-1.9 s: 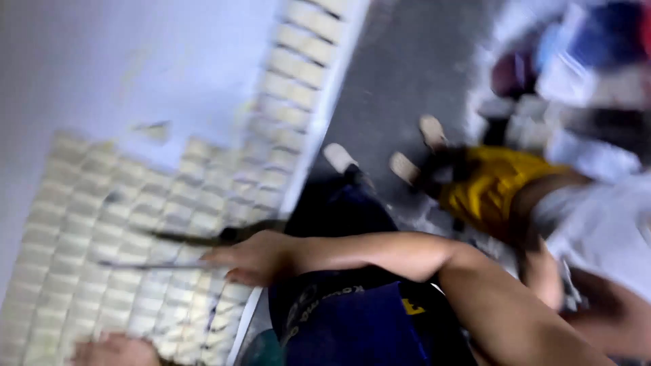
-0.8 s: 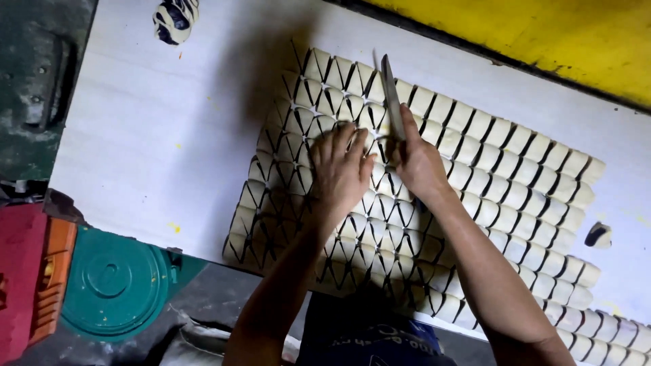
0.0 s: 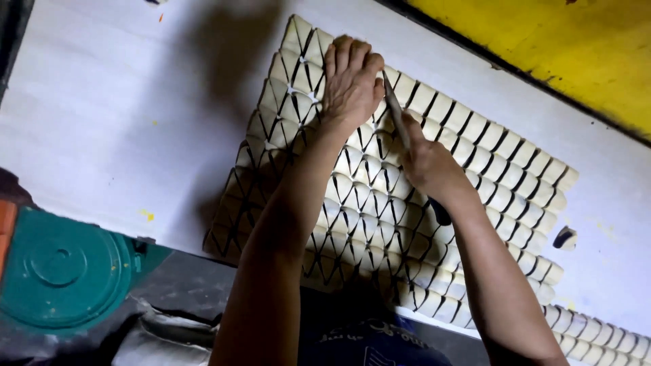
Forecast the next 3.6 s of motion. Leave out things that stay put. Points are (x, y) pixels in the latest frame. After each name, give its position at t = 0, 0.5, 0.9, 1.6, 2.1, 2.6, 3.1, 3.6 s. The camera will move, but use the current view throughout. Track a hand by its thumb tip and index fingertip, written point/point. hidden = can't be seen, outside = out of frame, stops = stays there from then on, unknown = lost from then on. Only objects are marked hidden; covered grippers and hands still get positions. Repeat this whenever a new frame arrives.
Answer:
long kitchen knife with dark handle: (403, 132) (413, 165) (416, 194) (419, 213) (427, 248) (437, 283) (440, 313) (483, 353)
left hand: (379, 81)/(380, 60) (391, 121)/(393, 103) (396, 152)/(399, 134) (410, 211)/(410, 202) (416, 245)/(416, 233) (418, 272)/(420, 263) (423, 296)/(425, 286) (478, 296)/(470, 273)
right hand: (405, 147)/(402, 100) (416, 186)/(414, 138) (418, 217)/(419, 170) (428, 251)/(425, 210) (437, 294)/(431, 252) (446, 326)/(438, 286) outside/(449, 321) outside

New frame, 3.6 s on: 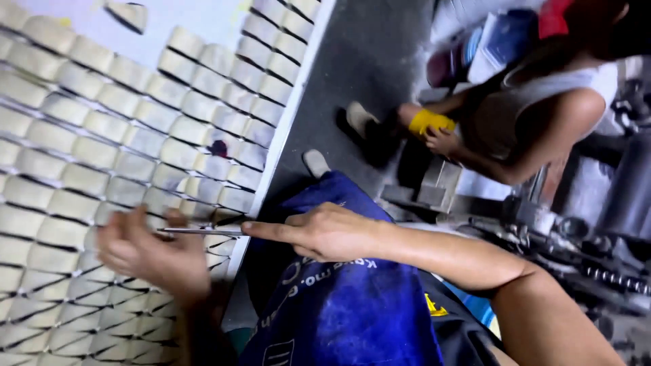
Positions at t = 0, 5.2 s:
long kitchen knife with dark handle: (229, 232) (287, 97)
right hand: (291, 242)/(248, 223) (314, 135)/(312, 102)

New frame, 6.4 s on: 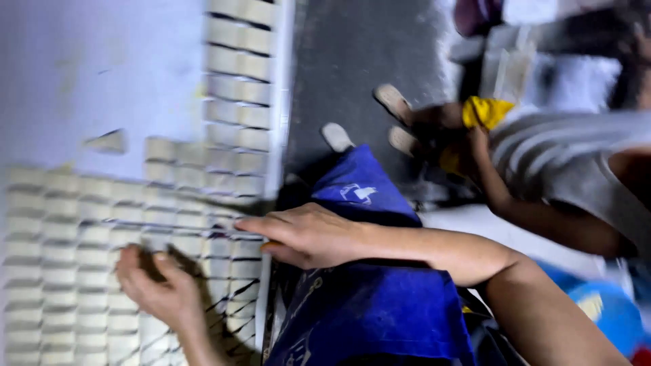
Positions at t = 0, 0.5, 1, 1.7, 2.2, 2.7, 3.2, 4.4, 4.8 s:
long kitchen knife with dark handle: (209, 231) (232, 207) (239, 140) (100, 341) (53, 359) (52, 350) outside (103, 324) (133, 303)
left hand: (155, 250)/(130, 242) (209, 263)/(163, 293) (203, 266)/(170, 286) (168, 334)/(132, 354) (172, 328)/(143, 336) outside (34, 351)/(14, 363) (126, 305)/(111, 315) (151, 294)/(135, 306)
right hand: (269, 250)/(243, 223) (266, 222)/(235, 200) (266, 147)/(234, 131) (134, 329)/(72, 346) (87, 346)/outside (82, 339)/(31, 360) (67, 362)/outside (138, 310)/(96, 324) (176, 290)/(139, 299)

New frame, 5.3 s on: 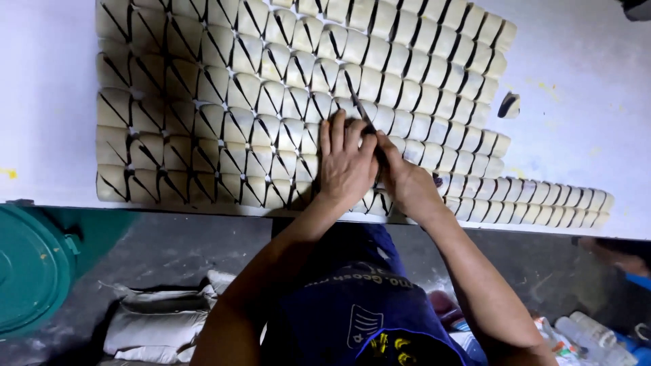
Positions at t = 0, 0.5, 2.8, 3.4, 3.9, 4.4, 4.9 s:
long kitchen knife with dark handle: (372, 128) (381, 160) (475, 203) (503, 200) (483, 187) (381, 30) (357, 3)
left hand: (373, 149)/(372, 137) (385, 181)/(383, 168) unknown
right hand: (390, 176)/(379, 135) (401, 205)/(391, 165) (448, 251)/(484, 220) (489, 236)/(508, 206) (476, 221)/(470, 188) (380, 71)/(380, 9) (358, 37)/outside

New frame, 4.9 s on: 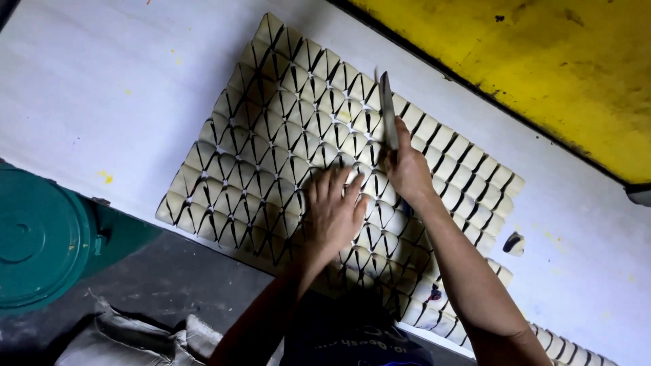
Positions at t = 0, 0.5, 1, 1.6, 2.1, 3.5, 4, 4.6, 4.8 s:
long kitchen knife with dark handle: (392, 134) (391, 132) (395, 143) (399, 165) (404, 198) (413, 297) (420, 332) (437, 270) (418, 183)
left hand: (366, 194)/(363, 171) (375, 100)/(376, 83) (382, 109)/(380, 94) (389, 161)/(392, 146) (392, 192)/(393, 180) (405, 281)/(405, 270) (406, 313)/(408, 306) (409, 314)/(412, 300) (390, 274)/(393, 258)
right hand: (387, 156)/(394, 118) (391, 149)/(395, 110) (398, 166)/(398, 125) (394, 188)/(399, 153) (404, 230)/(403, 193) (424, 339)/(419, 297) outside/(428, 339) (433, 293)/(443, 254) (410, 211)/(422, 171)

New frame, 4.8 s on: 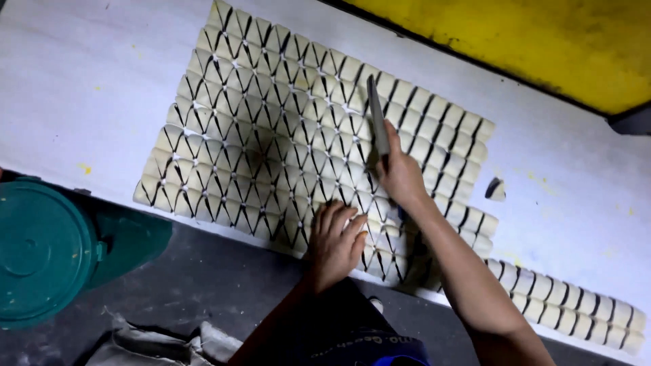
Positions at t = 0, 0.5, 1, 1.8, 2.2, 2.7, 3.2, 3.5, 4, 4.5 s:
long kitchen knife with dark handle: (381, 137) (365, 100) (359, 80) (377, 136) (384, 159) (391, 189) (398, 206) (411, 247) (417, 266) (440, 322)
left hand: (367, 231)/(367, 215) (340, 97)/(337, 81) (353, 75)/(351, 59) (366, 110)/(364, 95) (370, 136)/(367, 125) (377, 168)/(378, 158) (390, 200)/(390, 191) (394, 219)/(393, 208) (405, 250)/(404, 239) (406, 271)/(410, 267)
right hand: (379, 166)/(384, 124) (366, 123)/(365, 84) (359, 112)/(363, 71) (383, 160)/(378, 120) (391, 186)/(383, 151) (400, 219)/(393, 181) (411, 246)/(405, 207) (424, 277)/(415, 239) (433, 308)/(424, 266) outside/(450, 329)

